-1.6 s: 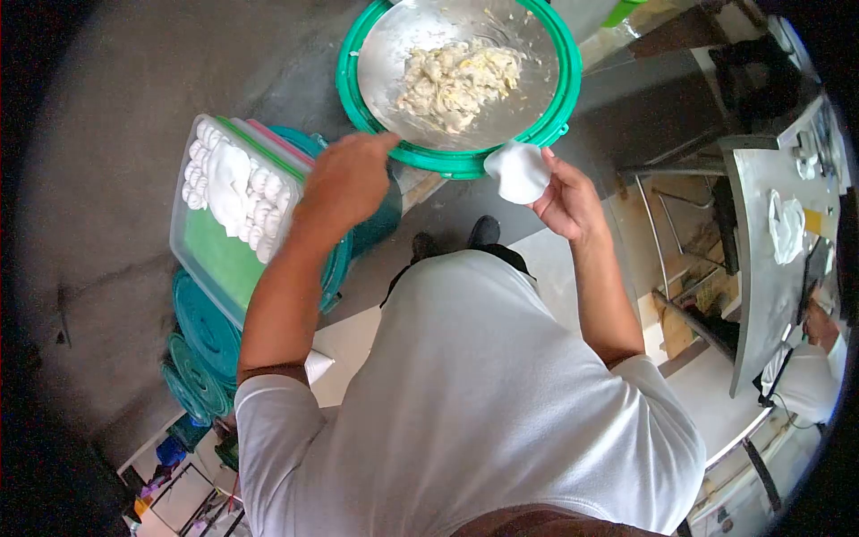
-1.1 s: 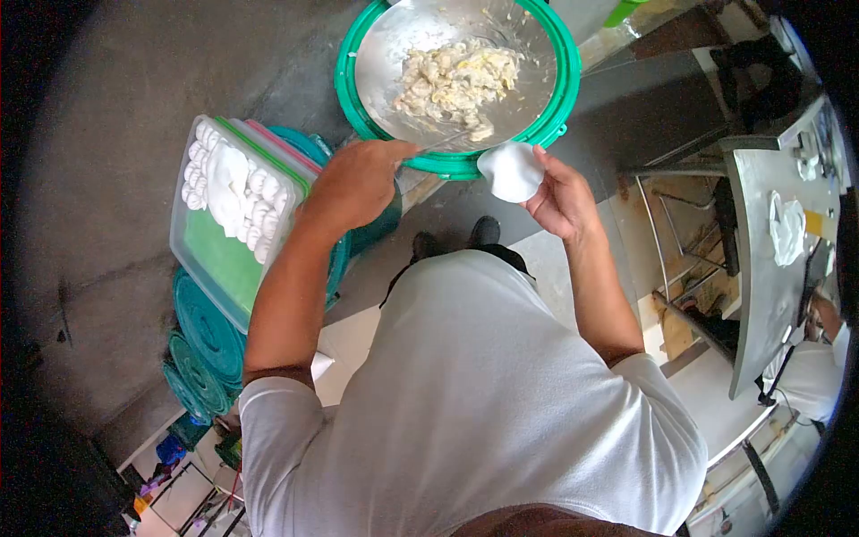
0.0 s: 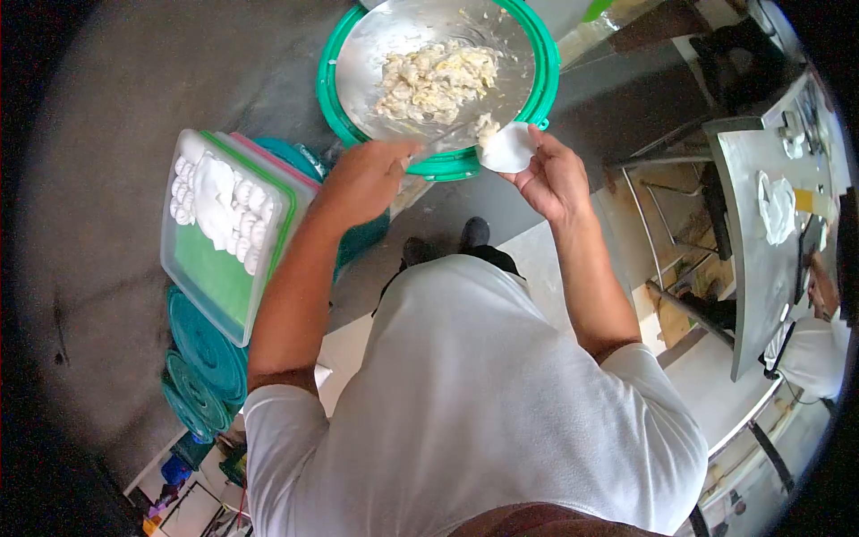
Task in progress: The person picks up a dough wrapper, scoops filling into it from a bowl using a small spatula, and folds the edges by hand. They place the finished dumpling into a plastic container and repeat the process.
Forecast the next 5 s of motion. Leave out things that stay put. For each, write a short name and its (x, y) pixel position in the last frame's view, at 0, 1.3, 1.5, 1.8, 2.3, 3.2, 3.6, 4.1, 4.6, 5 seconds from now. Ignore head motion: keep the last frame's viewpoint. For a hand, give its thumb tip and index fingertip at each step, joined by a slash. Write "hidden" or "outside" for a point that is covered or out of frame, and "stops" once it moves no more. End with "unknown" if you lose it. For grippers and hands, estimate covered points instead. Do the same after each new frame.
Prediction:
white dough wrapper (dumpling): (507, 149) (504, 157) (511, 162) (512, 164) (509, 157) (504, 156) (504, 154) (502, 164) (461, 152) (373, 183)
small metal spatula: (436, 140) (466, 173) (417, 132) (414, 122) (433, 153) (398, 116) (467, 170) (468, 171) (352, 158) (361, 127)
left hand: (403, 155)/(416, 143) (412, 187)/(427, 173) (375, 139)/(387, 133) (376, 140)/(392, 125) (392, 166)/(407, 152) (353, 142)/(364, 125) (415, 189)/(432, 171) (410, 188)/(428, 173) (444, 144)/(460, 141) (369, 239)/(376, 191)
right hand: (535, 123)/(512, 119) (543, 129)/(511, 128) (545, 134)/(516, 129) (543, 138)/(517, 134) (540, 131)/(512, 130) (535, 126)/(508, 124) (538, 123)/(508, 122) (535, 132)/(503, 135) (487, 137)/(463, 125) (413, 234)/(395, 161)

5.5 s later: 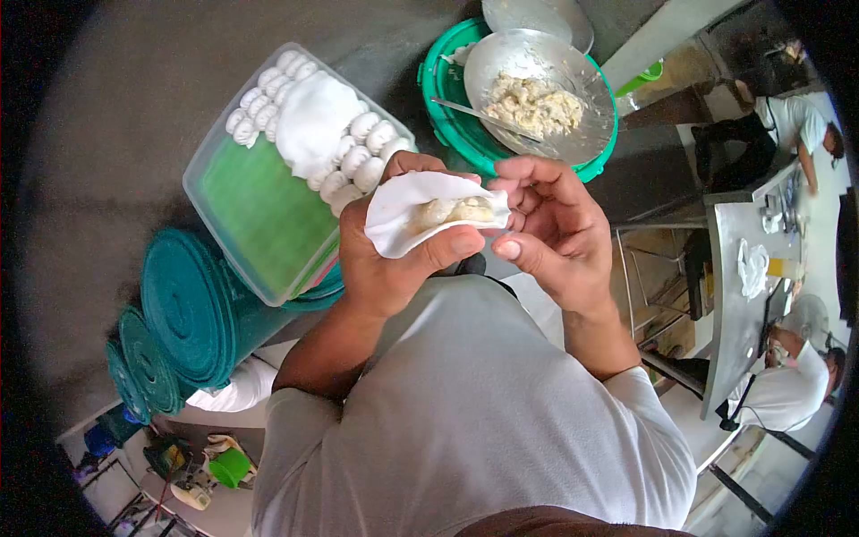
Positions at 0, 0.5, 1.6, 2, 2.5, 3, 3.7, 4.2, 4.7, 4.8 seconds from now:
white dough wrapper (dumpling): (432, 213) (321, 256) (380, 272) (400, 264) (377, 278) (328, 313) (334, 297) (430, 219) (497, 202) (502, 201)
left hand: (474, 230)/(461, 183) (359, 265)/(343, 222) (409, 278)/(386, 242) (421, 271)/(405, 246) (376, 295)/(357, 269) (326, 322)/(305, 301) (325, 313)/(308, 298) (406, 222)/(398, 200) (468, 188)/(469, 175) (481, 186)/(479, 174)
right hand: (499, 241)/(512, 159) (385, 251)/(376, 234) (416, 262)/(408, 243) (433, 255)/(424, 237) (396, 266)/(391, 256) (335, 311)/(339, 297) (349, 281)/(328, 263) (446, 227)/(450, 200) (521, 202)/(532, 187) (518, 208)/(530, 193)

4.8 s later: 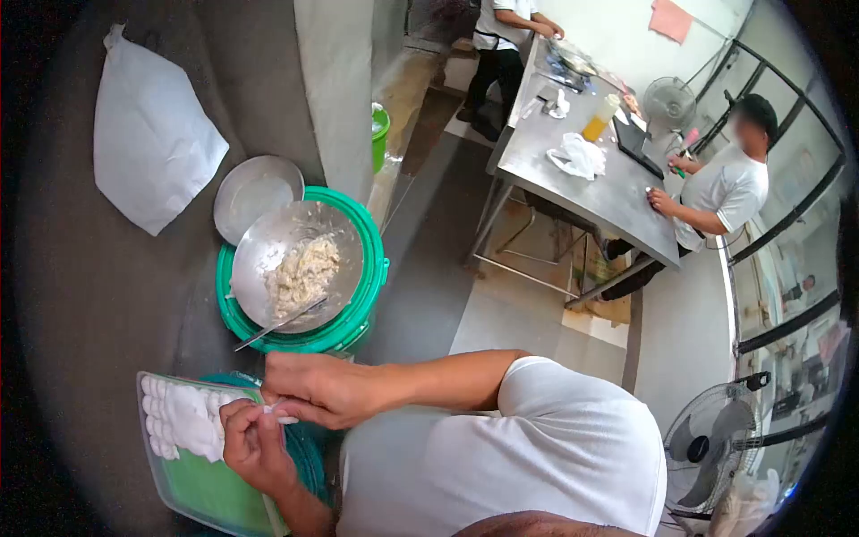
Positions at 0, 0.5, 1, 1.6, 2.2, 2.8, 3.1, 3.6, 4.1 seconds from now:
white dough wrapper (dumpling): (278, 412) (281, 409) (295, 420) (275, 397) (262, 429) (246, 460) (239, 471) (224, 491) (204, 498)
left hand: (267, 411)/(260, 405) (276, 408)/(269, 405) (254, 410)/(275, 385) (271, 408)/(257, 377) (268, 434)/(244, 414) (251, 463)/(231, 449) (244, 473)/(226, 461) (227, 491)/(209, 482) (208, 497)/(189, 492)
right hand: (280, 415)/(279, 399) (287, 410)/(283, 396) (299, 419)/(289, 407) (293, 391)/(281, 376) (254, 412)/(279, 410) (229, 442)/(249, 436) (225, 455)/(246, 457) (208, 476)/(226, 468) (196, 475)/(205, 469)

